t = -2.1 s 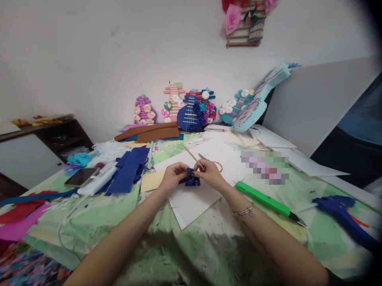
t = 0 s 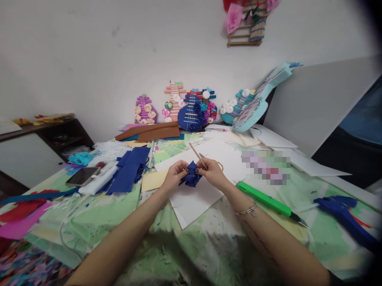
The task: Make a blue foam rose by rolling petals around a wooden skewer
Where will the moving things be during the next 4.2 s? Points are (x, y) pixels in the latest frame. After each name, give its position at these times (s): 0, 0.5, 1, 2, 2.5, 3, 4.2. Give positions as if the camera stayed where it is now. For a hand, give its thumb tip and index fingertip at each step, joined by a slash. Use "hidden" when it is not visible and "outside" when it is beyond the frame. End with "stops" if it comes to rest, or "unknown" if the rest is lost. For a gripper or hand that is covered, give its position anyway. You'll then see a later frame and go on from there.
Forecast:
blue foam flower: (192, 175) (191, 178) (188, 178) (188, 181) (188, 182) (189, 182) (192, 183)
wooden skewer: (198, 156) (194, 161) (219, 149) (213, 168) (212, 167) (214, 167) (215, 170)
right hand: (196, 171)/(198, 170) (194, 171)/(195, 171) (208, 153)/(202, 154) (204, 168)/(198, 168) (203, 168)/(199, 168) (200, 168)/(199, 169) (199, 172)/(197, 173)

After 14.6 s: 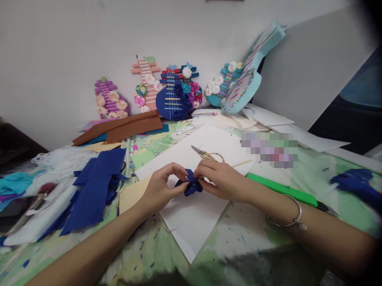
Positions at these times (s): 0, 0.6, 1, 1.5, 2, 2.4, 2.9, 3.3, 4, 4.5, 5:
blue foam flower: (191, 183) (191, 183) (191, 182) (190, 182) (187, 182) (184, 193) (184, 193) (184, 192) (184, 194) (184, 191) (186, 191)
wooden skewer: (224, 169) (223, 169) (224, 170) (222, 169) (221, 169) (216, 174) (214, 174) (214, 174) (214, 174) (214, 173) (216, 171)
left hand: (189, 183)/(186, 177) (189, 182)/(187, 176) (189, 182)/(187, 172) (189, 182)/(187, 172) (185, 173)/(188, 163) (188, 185)/(185, 181) (190, 181)/(185, 180) (190, 182)/(188, 178) (191, 179)/(189, 182) (189, 177)/(188, 179) (190, 180)/(188, 177)
right hand: (201, 181)/(195, 179) (200, 180)/(194, 179) (201, 179)/(195, 179) (200, 180)/(195, 180) (200, 180)/(195, 181) (198, 187)/(192, 189) (198, 188)/(192, 189) (198, 187)/(192, 188) (198, 189)/(192, 189) (199, 185)/(193, 186) (199, 183)/(193, 184)

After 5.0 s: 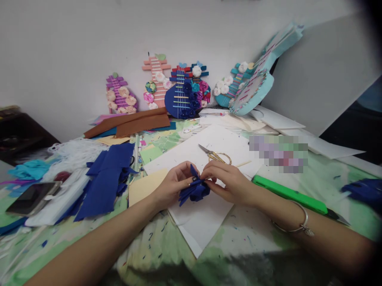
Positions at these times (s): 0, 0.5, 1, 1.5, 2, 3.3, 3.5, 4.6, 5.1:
blue foam flower: (195, 188) (195, 189) (195, 189) (196, 189) (195, 187) (200, 185) (201, 185) (203, 185) (201, 190)
wooden skewer: (226, 171) (225, 170) (225, 170) (225, 169) (226, 159) (225, 173) (226, 172) (225, 173) (228, 167)
left hand: (200, 178)/(198, 175) (200, 180)/(198, 175) (200, 180)/(197, 175) (199, 180)/(196, 168) (197, 177)/(193, 168) (202, 178)/(198, 177) (200, 176)/(196, 176) (202, 179)/(197, 170) (203, 178)/(204, 173)
right hand: (208, 181)/(202, 182) (208, 181)/(202, 181) (208, 181)/(202, 181) (208, 179)/(201, 180) (222, 162)/(214, 167) (205, 180)/(210, 179) (207, 178)/(211, 177) (211, 174)/(207, 169) (212, 174)/(202, 170)

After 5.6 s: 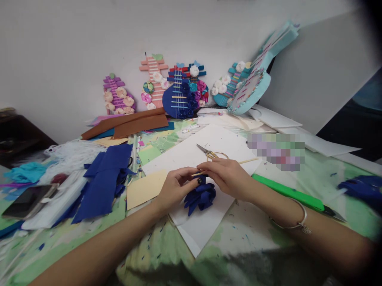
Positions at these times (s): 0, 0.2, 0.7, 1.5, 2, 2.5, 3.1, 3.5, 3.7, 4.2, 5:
blue foam flower: (200, 193) (199, 192) (198, 192) (198, 191) (198, 189) (198, 190) (198, 192) (199, 192) (200, 191) (199, 189) (196, 184)
left hand: (203, 180)/(204, 173) (195, 171)/(198, 181) (194, 172)/(195, 183) (196, 179)/(202, 175) (195, 176)/(203, 173) (196, 177)/(203, 173) (197, 179)/(203, 175) (198, 181)/(202, 177) (200, 182)/(203, 177) (200, 179)/(204, 176) (194, 177)/(199, 170)
right hand: (207, 171)/(198, 169) (204, 173)/(198, 171) (207, 174)/(200, 174) (206, 173)/(207, 175) stops

